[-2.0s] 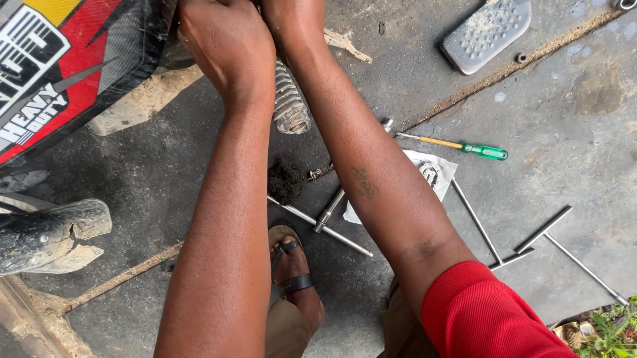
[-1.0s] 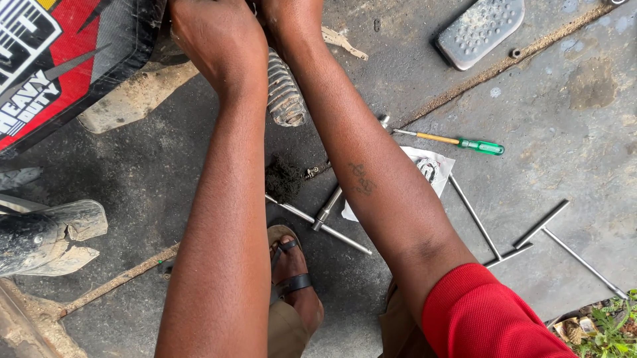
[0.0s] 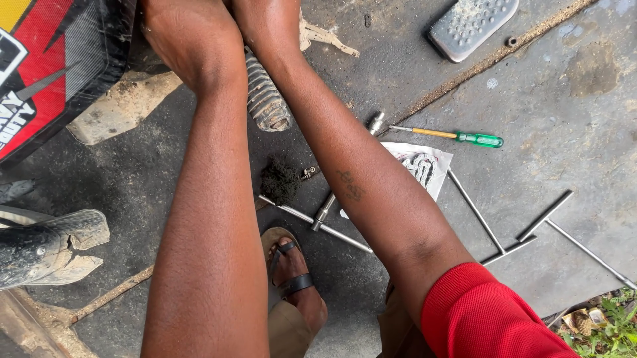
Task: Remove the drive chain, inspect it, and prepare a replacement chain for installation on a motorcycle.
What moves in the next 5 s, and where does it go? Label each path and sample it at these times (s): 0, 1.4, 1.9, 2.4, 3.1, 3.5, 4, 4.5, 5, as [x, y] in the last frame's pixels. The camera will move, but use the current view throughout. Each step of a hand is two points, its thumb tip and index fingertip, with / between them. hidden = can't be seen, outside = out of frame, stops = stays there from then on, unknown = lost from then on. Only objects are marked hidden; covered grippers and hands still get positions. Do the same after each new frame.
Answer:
left hand: outside outside outside outside [209, 8]/outside outside outside stops

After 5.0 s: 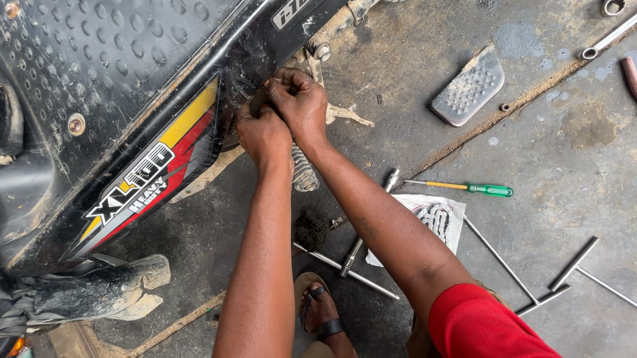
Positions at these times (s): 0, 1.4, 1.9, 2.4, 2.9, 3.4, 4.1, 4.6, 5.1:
left hand: [263, 107]/[257, 102] [264, 108]/[256, 99] [265, 108]/[253, 101] [265, 107]/[258, 99] [265, 106]/[261, 101] [264, 108]/[260, 99] [264, 107]/[259, 97] [264, 106]/[259, 96] [248, 103]/[264, 99]
right hand: [271, 84]/[275, 77] [271, 83]/[275, 76] [272, 80]/[274, 81] [273, 80]/[273, 79] [274, 81]/[277, 80] [274, 80]/[275, 82] [271, 80]/[273, 78] [279, 70]/[282, 82] [263, 97]/[271, 96]

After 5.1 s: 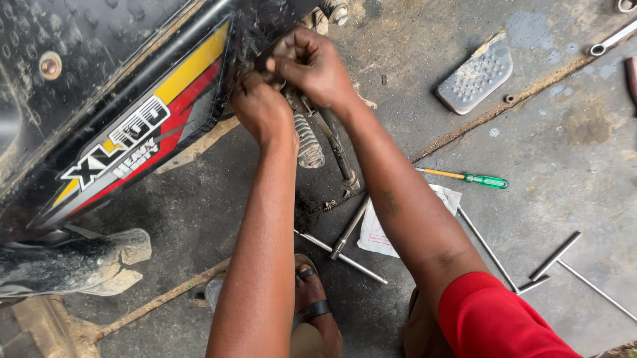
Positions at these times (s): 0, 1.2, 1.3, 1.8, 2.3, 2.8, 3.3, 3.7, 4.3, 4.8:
left hand: [254, 72]/[270, 70] [250, 73]/[262, 65] [249, 76]/[260, 63] [251, 80]/[261, 64] [253, 83]/[260, 61] [254, 85]/[261, 68] [254, 86]/[265, 71] [255, 87]/[264, 71] [256, 90]/[263, 77] [252, 88]/[260, 70]
right hand: [271, 67]/[280, 68] [260, 58]/[269, 56] [262, 54]/[272, 53] [262, 53]/[266, 57] [261, 54]/[261, 56] [268, 50]/[266, 60] [260, 53]/[259, 61] [258, 58]/[258, 62] stops

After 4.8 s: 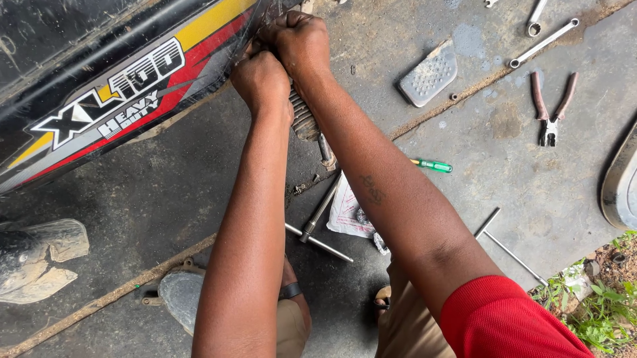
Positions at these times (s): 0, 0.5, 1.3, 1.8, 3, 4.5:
black greasy rag wad: hidden hidden hidden hidden [280, 196] [331, 209]
left hand: [265, 58]/[269, 43] [265, 60]/[269, 43] [262, 61]/[268, 46] [262, 58]/[268, 49] [286, 196]/[268, 175] [301, 181]/[317, 186]
right hand: [268, 32]/[269, 34] [271, 32]/[269, 41] [274, 29]/[266, 31] [271, 30]/[267, 30] [409, 152]/[409, 135] [402, 185]/[373, 179]

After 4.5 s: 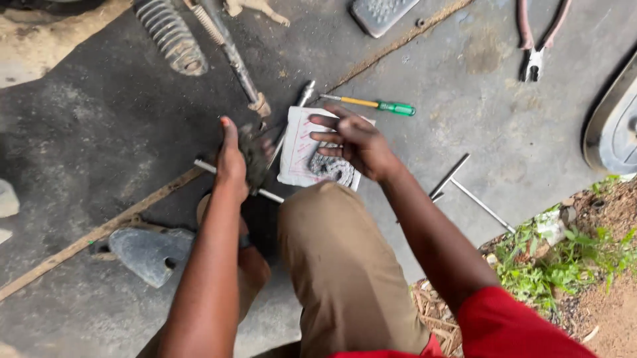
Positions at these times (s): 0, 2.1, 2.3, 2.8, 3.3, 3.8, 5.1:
left hand: [235, 123]/[261, 129] outside outside outside outside outside outside
right hand: [346, 124]/[318, 119] outside outside outside outside outside outside

